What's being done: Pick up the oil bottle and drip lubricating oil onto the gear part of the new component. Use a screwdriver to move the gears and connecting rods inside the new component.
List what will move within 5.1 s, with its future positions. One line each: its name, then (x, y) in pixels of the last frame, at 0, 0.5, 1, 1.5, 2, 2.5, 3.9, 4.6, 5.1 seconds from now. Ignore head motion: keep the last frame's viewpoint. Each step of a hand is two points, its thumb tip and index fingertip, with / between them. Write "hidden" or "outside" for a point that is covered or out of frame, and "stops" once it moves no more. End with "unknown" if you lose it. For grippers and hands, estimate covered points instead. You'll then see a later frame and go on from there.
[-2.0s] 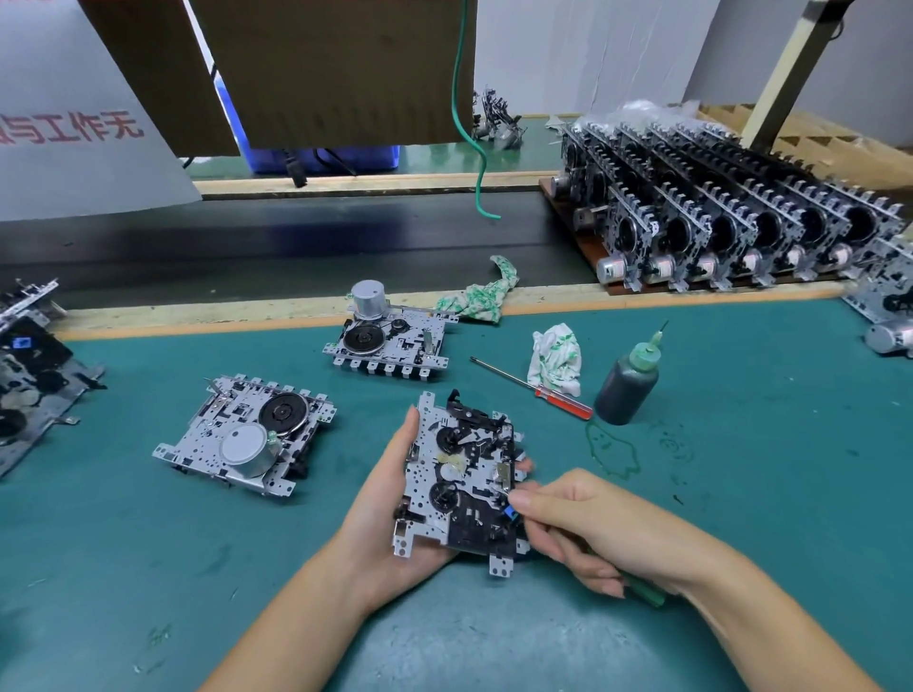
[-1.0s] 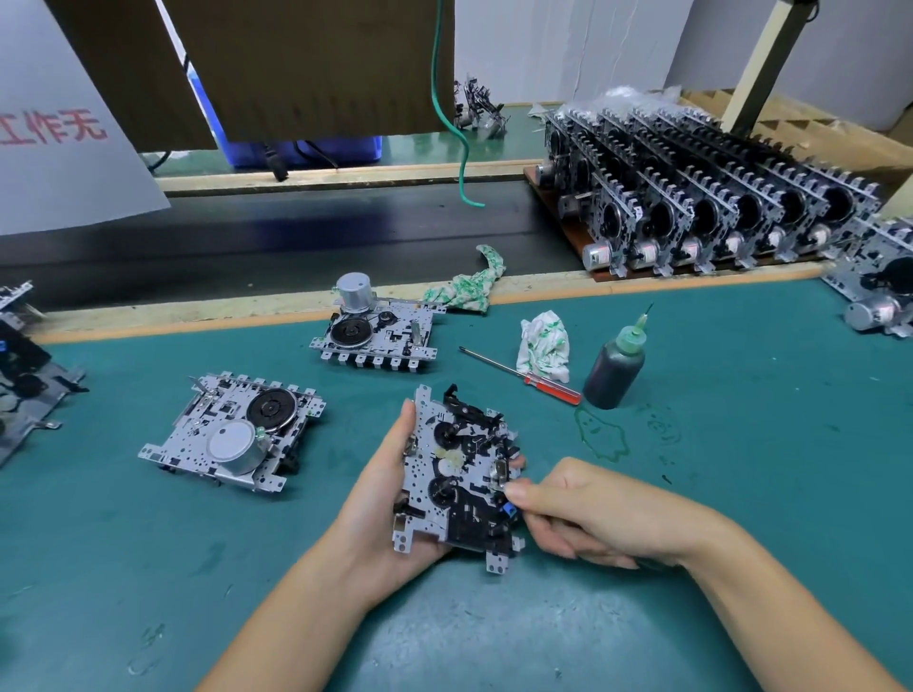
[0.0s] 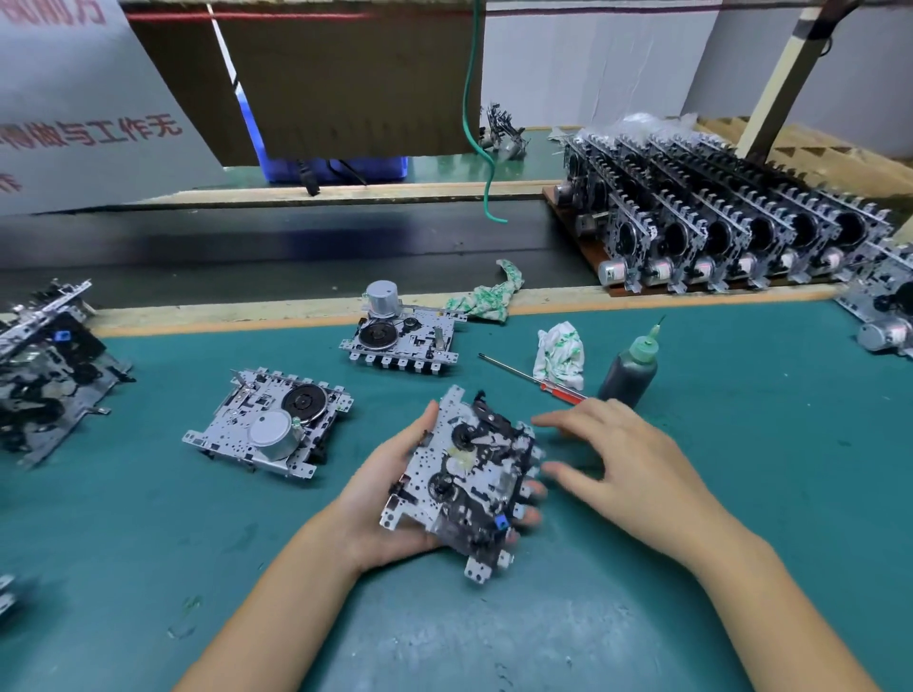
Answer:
metal cassette mechanism: (465, 479) (462, 475) (463, 476) (463, 477) (464, 476) (463, 476) (500, 516) (497, 510) (500, 519)
green-handled screwdriver: (628, 502) (638, 519) stops
dark oil bottle with green nozzle: (629, 375) (630, 377) (642, 358) (616, 406) (612, 411) (611, 411) (631, 402) stops
left hand: (450, 405)/(516, 448) (446, 405)/(524, 446) (450, 407)/(526, 446) (454, 410)/(527, 444) (455, 410)/(526, 443) (452, 406)/(526, 443) (410, 397)/(487, 488) (500, 587)/(428, 591) (502, 624)/(413, 600)
right hand: (540, 460)/(522, 422) (596, 392)/(640, 360) (624, 358)/(628, 351) (603, 370)/(611, 399) (590, 377)/(606, 417) (579, 375)/(588, 418) (546, 574)/(590, 524) (537, 571)/(584, 549) (530, 580)/(590, 555)

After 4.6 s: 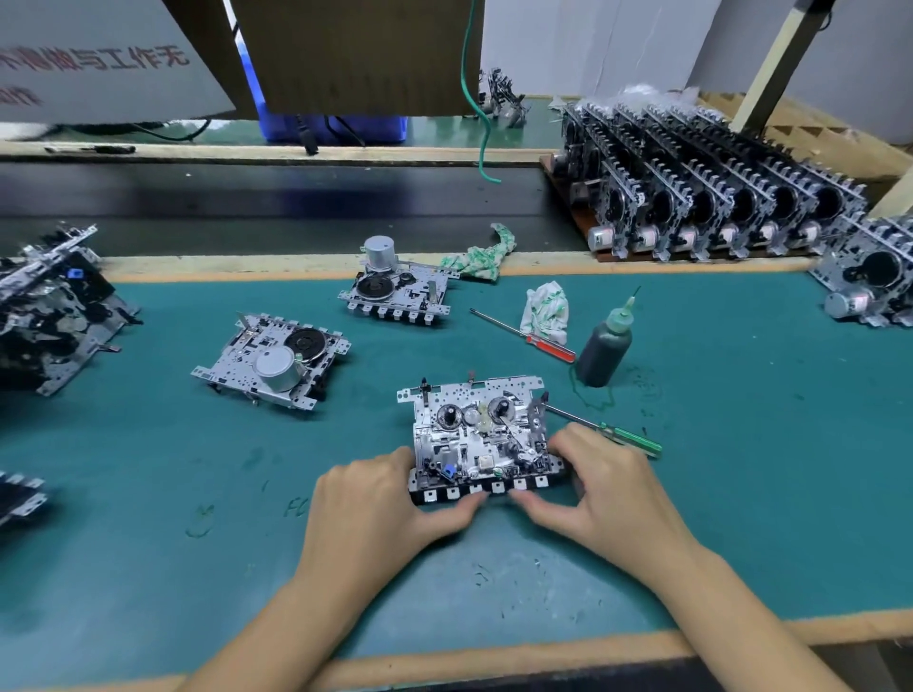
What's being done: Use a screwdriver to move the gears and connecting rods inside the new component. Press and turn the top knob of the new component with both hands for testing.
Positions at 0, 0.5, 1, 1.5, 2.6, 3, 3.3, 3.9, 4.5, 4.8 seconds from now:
metal cassette mechanism: (479, 438) (482, 444) (483, 444) (481, 443) (478, 449) (481, 454) (489, 463) (487, 450) (508, 446) (512, 447)
left hand: (479, 499)/(416, 506) (479, 527)/(403, 505) (463, 518)/(391, 510) (479, 517)/(401, 508) (470, 503)/(393, 514) (483, 541)/(391, 520) (485, 574)/(399, 538) (445, 418)/(386, 482) (519, 415)/(517, 402) (505, 405)/(524, 396)
right hand: (513, 489)/(556, 475) (506, 496)/(561, 480) (522, 491)/(566, 479) (516, 491)/(561, 483) (514, 512)/(558, 492) (513, 498)/(568, 493) (516, 513)/(580, 504) (539, 416)/(573, 480) (514, 459)/(525, 417) (517, 456)/(515, 406)

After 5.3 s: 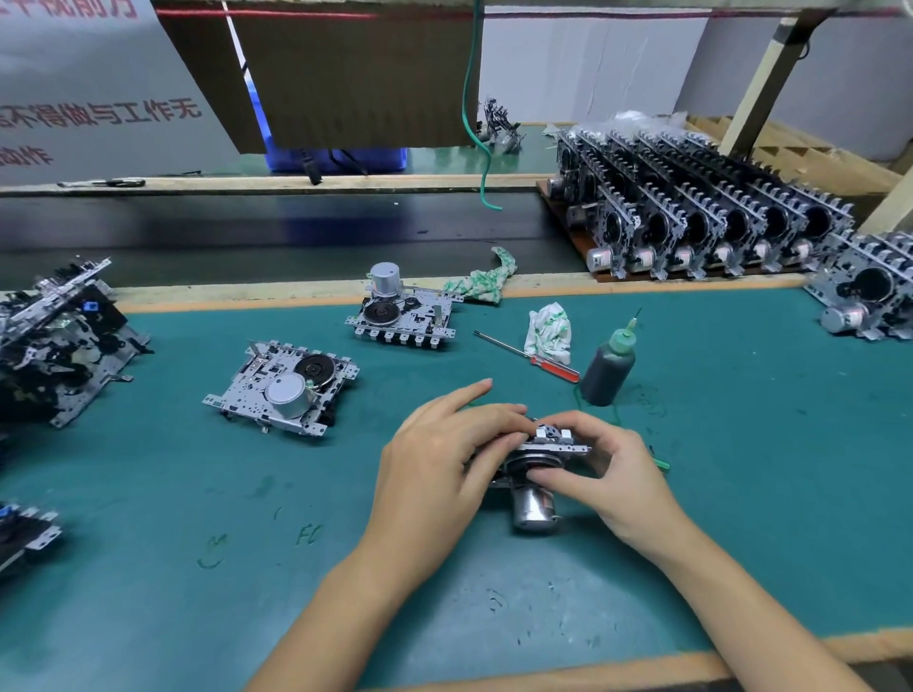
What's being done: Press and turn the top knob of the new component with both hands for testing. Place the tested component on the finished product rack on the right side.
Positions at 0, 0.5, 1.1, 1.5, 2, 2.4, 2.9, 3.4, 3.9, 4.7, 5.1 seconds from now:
metal cassette mechanism: (525, 468) (528, 467) (519, 467) (520, 465) (522, 465) (497, 466) (764, 453) (839, 300) (816, 306) (832, 286) (832, 286)
left hand: (512, 428)/(530, 430) (512, 429)/(530, 429) (521, 430)/(527, 413) (514, 434)/(522, 434) (515, 437)/(526, 429) (491, 425)/(481, 423) (771, 377)/(759, 369) (841, 263)/(850, 233) (813, 307)/(832, 231) (448, 427)/(444, 388) (310, 390)/(299, 374)
right hand: (523, 477)/(529, 436) (560, 502)/(565, 477) (515, 472)/(524, 423) (512, 474)/(523, 435) (552, 491)/(578, 484) (505, 437)/(550, 425) (800, 391)/(883, 423) (858, 259)/(905, 282) (845, 238)/(847, 240) (454, 389)/(466, 386) (285, 410)/(289, 370)

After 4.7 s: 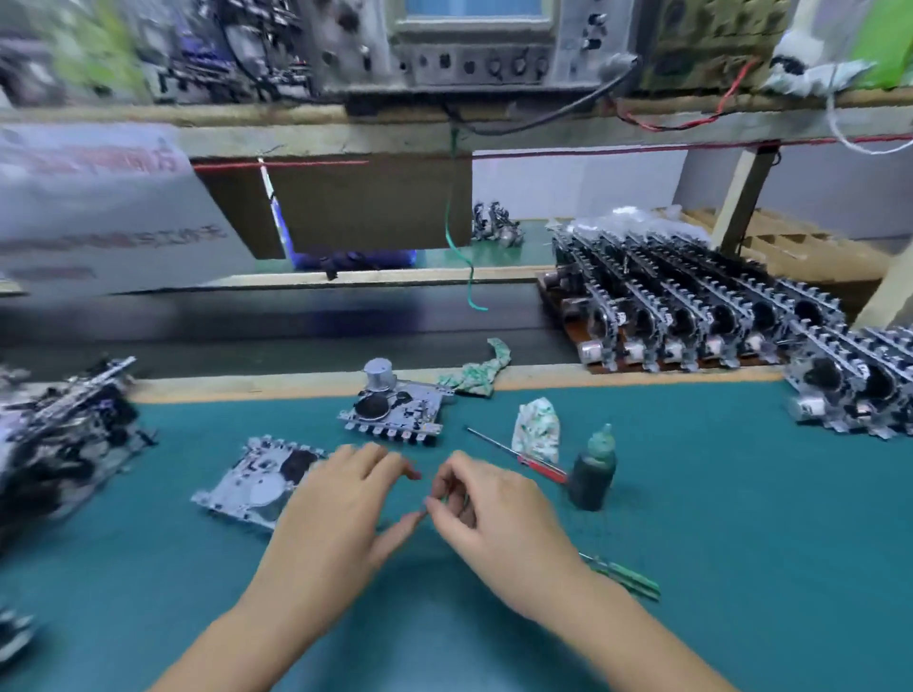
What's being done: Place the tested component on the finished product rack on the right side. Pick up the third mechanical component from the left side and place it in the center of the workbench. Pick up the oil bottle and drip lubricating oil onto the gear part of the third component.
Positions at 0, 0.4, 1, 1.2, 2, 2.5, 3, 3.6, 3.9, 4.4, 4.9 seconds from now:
metal cassette mechanism: (260, 485) (257, 485) (403, 529) (445, 528) (427, 503) (442, 552) (475, 561) (469, 557) (472, 557) (466, 560) (455, 526)
left hand: (416, 535)/(411, 494) (284, 491)/(276, 474) (466, 561)/(453, 531) (512, 557)/(491, 521) (439, 569)/(399, 468) unknown
right hand: (418, 497)/(431, 494) (258, 512)/(269, 469) (427, 586)/(431, 533) (483, 580)/(475, 526) (507, 547)/(511, 534) (489, 541)/(478, 510) (520, 523)/(499, 512) (537, 505)/(525, 502) (534, 504)/(527, 495) (478, 642)/(469, 466) (470, 536)/(403, 553)

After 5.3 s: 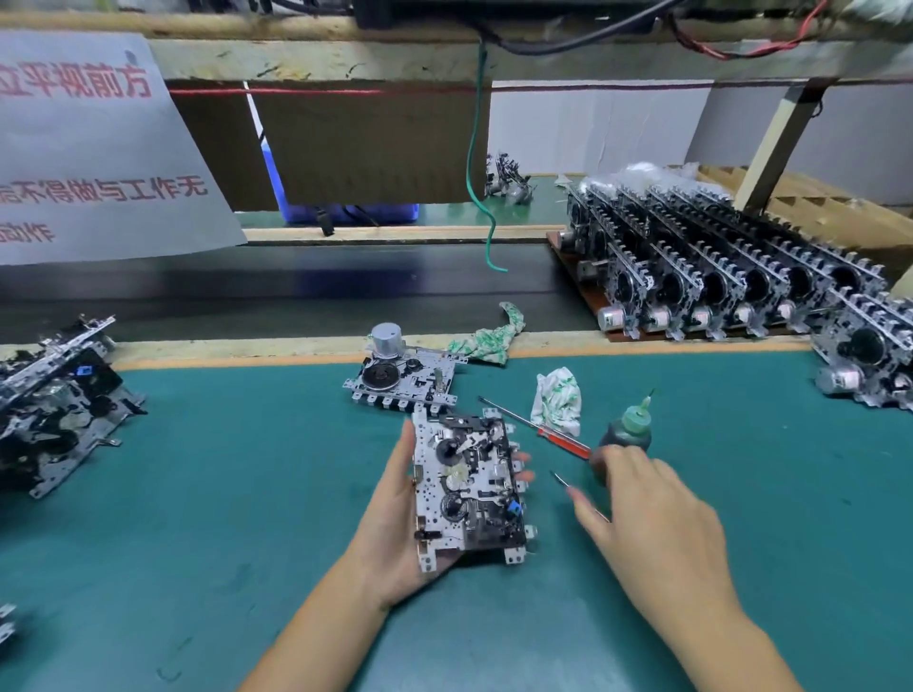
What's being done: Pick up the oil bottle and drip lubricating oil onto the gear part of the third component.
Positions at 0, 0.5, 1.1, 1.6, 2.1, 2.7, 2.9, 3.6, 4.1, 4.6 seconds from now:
green-handled screwdriver: (565, 484) (590, 543) (589, 555) (591, 561) (608, 560) (604, 550) (602, 547) (597, 534) stops
dark oil bottle with green nozzle: (626, 435) (626, 435) (626, 435) (626, 435) (626, 435) (626, 435) (626, 435) (626, 435) (616, 417) (612, 438)
left hand: (437, 422)/(510, 442) (425, 419)/(512, 464) (420, 425)/(514, 466) (433, 426)/(511, 466) (436, 425)/(509, 466) (432, 424)/(514, 472) (412, 419)/(509, 473) (415, 431)/(494, 456) (436, 436)/(510, 465) (436, 435)/(508, 461)
right hand: (566, 510)/(594, 496) (516, 487)/(543, 530) (508, 499)/(531, 556) (509, 495)/(549, 557) (505, 495)/(575, 548) (508, 497)/(561, 571) (547, 450)/(546, 486) (610, 418)/(652, 391) (600, 409)/(613, 385) (606, 406)/(599, 426)

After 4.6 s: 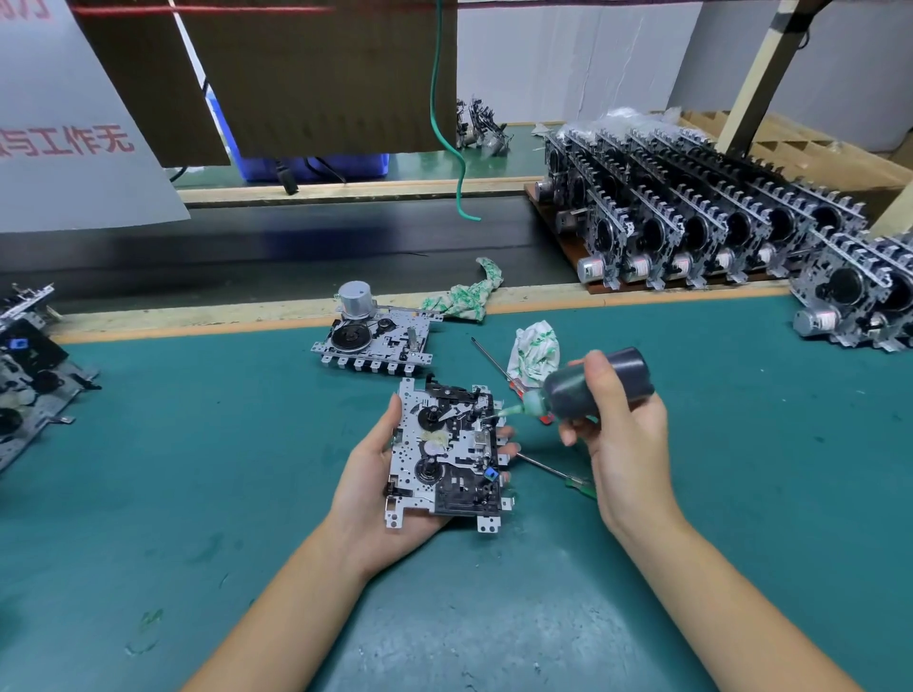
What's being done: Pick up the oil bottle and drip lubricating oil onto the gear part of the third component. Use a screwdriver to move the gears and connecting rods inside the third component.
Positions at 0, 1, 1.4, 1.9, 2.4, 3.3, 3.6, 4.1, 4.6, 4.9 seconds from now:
metal cassette mechanism: (447, 454) (444, 453) (443, 453) (454, 467) (480, 490) (480, 472) (484, 475) (492, 481) stops
dark oil bottle with green nozzle: (591, 387) (584, 388) (619, 357) (623, 385) stops
left hand: (409, 394)/(486, 417) (409, 394)/(486, 416) (408, 393)/(488, 418) (408, 383)/(504, 440) (430, 370)/(469, 464) (476, 547)/(406, 543) (488, 555)/(401, 550) (480, 569)/(397, 561) (463, 549)/(386, 560) (485, 583)/(394, 558)
right hand: (584, 354)/(578, 376) (566, 354)/(571, 374) (596, 364)/(631, 338) (629, 387)/(654, 357) (522, 551)/(559, 495) (518, 521)/(568, 512) (519, 522)/(570, 512) (529, 522)/(581, 510) (525, 545)/(580, 523) (529, 534)/(582, 522)

